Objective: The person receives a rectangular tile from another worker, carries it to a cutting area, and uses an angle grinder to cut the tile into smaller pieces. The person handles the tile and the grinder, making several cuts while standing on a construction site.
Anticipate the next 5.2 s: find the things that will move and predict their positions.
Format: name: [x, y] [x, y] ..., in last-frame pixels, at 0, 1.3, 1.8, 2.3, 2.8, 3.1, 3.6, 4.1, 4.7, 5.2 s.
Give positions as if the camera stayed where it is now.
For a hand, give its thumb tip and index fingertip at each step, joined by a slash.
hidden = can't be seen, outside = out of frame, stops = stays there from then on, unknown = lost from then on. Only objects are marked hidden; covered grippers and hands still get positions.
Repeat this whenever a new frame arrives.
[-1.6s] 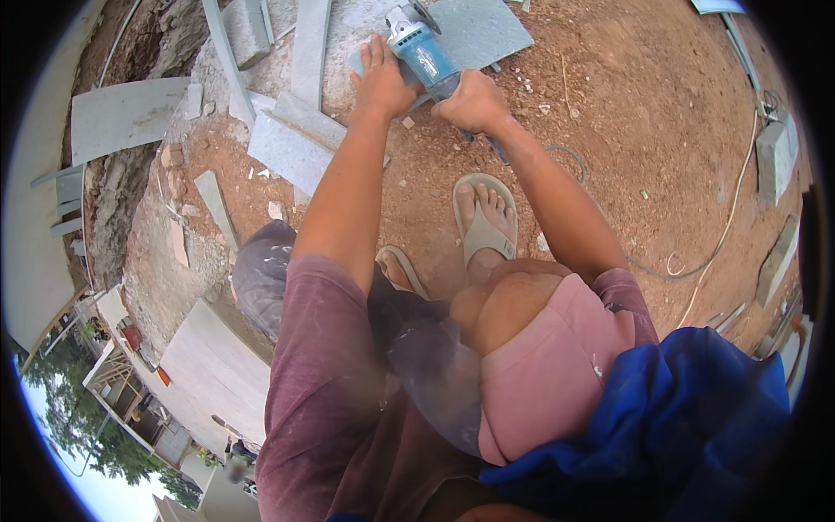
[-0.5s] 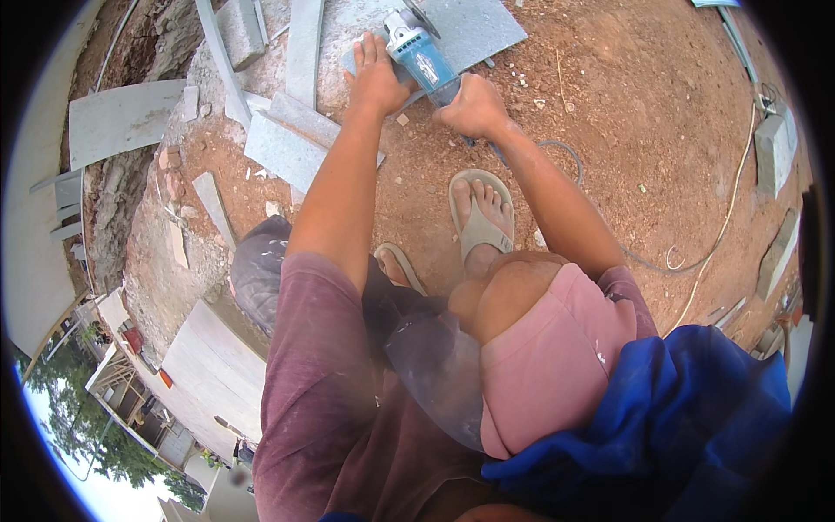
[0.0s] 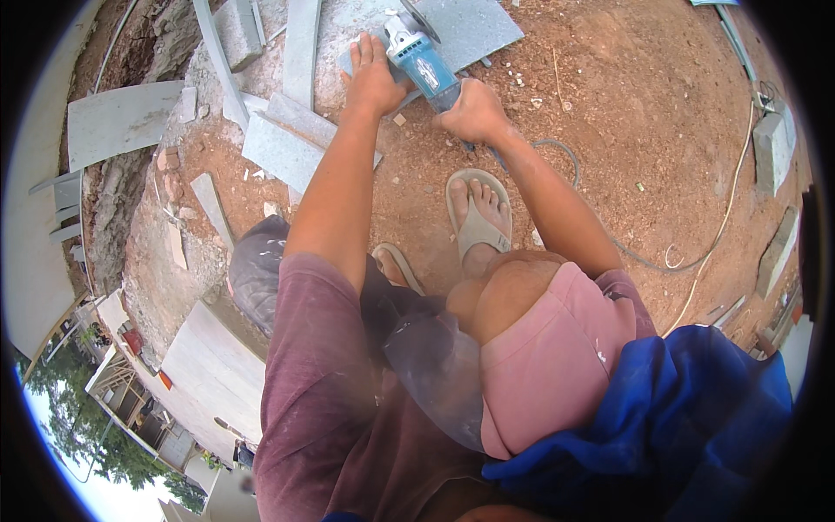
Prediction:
blue angle grinder: [421, 61] [435, 71] [437, 77] [442, 81] [446, 84] [447, 87] [452, 90] [450, 95] [457, 100] [462, 106]
right hand: [444, 121]/[460, 116] [455, 133]/[471, 125] [460, 136]/[476, 127] [461, 143]/[479, 125] [465, 148]/[483, 130] [468, 149]/[485, 133] [474, 151]/[489, 140] [475, 156]/[489, 142] [477, 158]/[491, 144] [480, 165]/[492, 144]

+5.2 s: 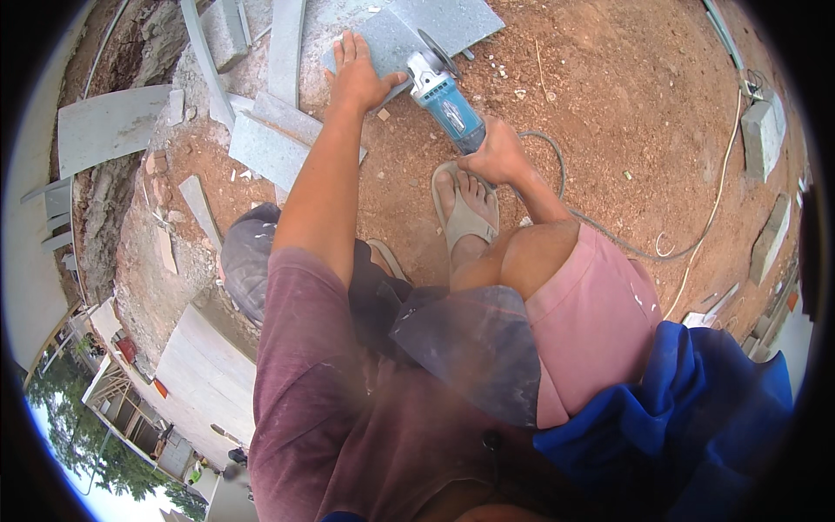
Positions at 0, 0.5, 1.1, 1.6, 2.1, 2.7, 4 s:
blue angle grinder: [446, 100] [442, 98] [437, 89] [429, 81] [426, 75] [419, 65] [400, 48]
right hand: [465, 158]/[477, 137] [464, 155]/[478, 137] [460, 146]/[473, 131] [453, 139]/[468, 123] [447, 133]/[461, 117] [441, 123]/[456, 111] [428, 103]/[441, 96]

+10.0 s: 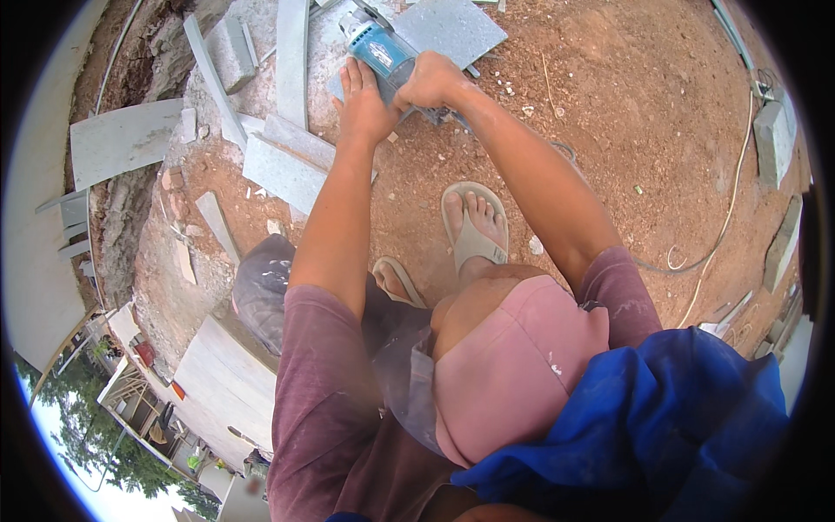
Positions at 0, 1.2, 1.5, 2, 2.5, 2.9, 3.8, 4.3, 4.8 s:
blue angle grinder: [378, 47] [380, 48] [380, 49] [385, 52] [383, 50] [385, 52] [390, 55] stops
right hand: [404, 107]/[421, 92] [405, 107]/[420, 94] [408, 108]/[423, 94] [414, 111]/[428, 101] [413, 109]/[425, 96] [416, 109]/[428, 98] [420, 112]/[433, 103] stops

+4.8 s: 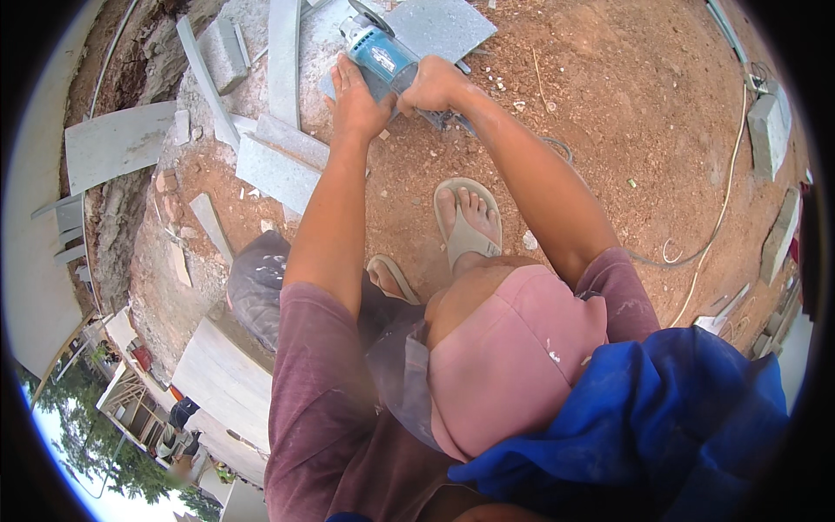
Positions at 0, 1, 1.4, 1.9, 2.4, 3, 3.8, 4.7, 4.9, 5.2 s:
blue angle grinder: [382, 54] [386, 58] [385, 59] [386, 60] [391, 62] [389, 61] [396, 63] [401, 67] stops
right hand: [411, 110]/[423, 101] [415, 115]/[429, 103] [418, 118]/[433, 106] [418, 117]/[432, 107] [423, 120]/[437, 111] [423, 120]/[435, 109] [426, 122]/[439, 114] stops

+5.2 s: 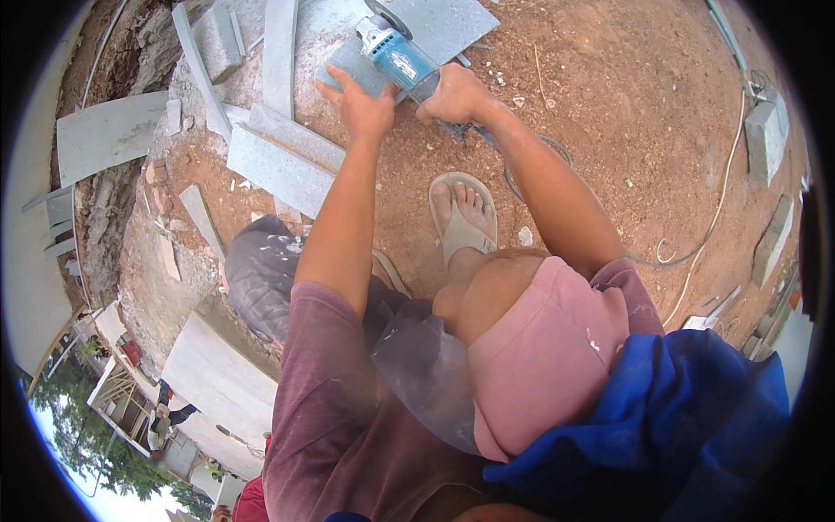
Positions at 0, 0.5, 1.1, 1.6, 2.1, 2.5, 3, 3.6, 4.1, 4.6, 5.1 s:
blue angle grinder: [401, 59] [401, 60] [403, 63] [404, 61] [404, 62] [406, 62] [406, 65] [408, 67] stops
right hand: [430, 117]/[442, 109] [431, 119]/[446, 113] [437, 122]/[451, 116] [435, 121]/[449, 115] [437, 123]/[451, 115] [439, 123]/[452, 118] [441, 124]/[453, 118] [443, 127]/[453, 122] stops

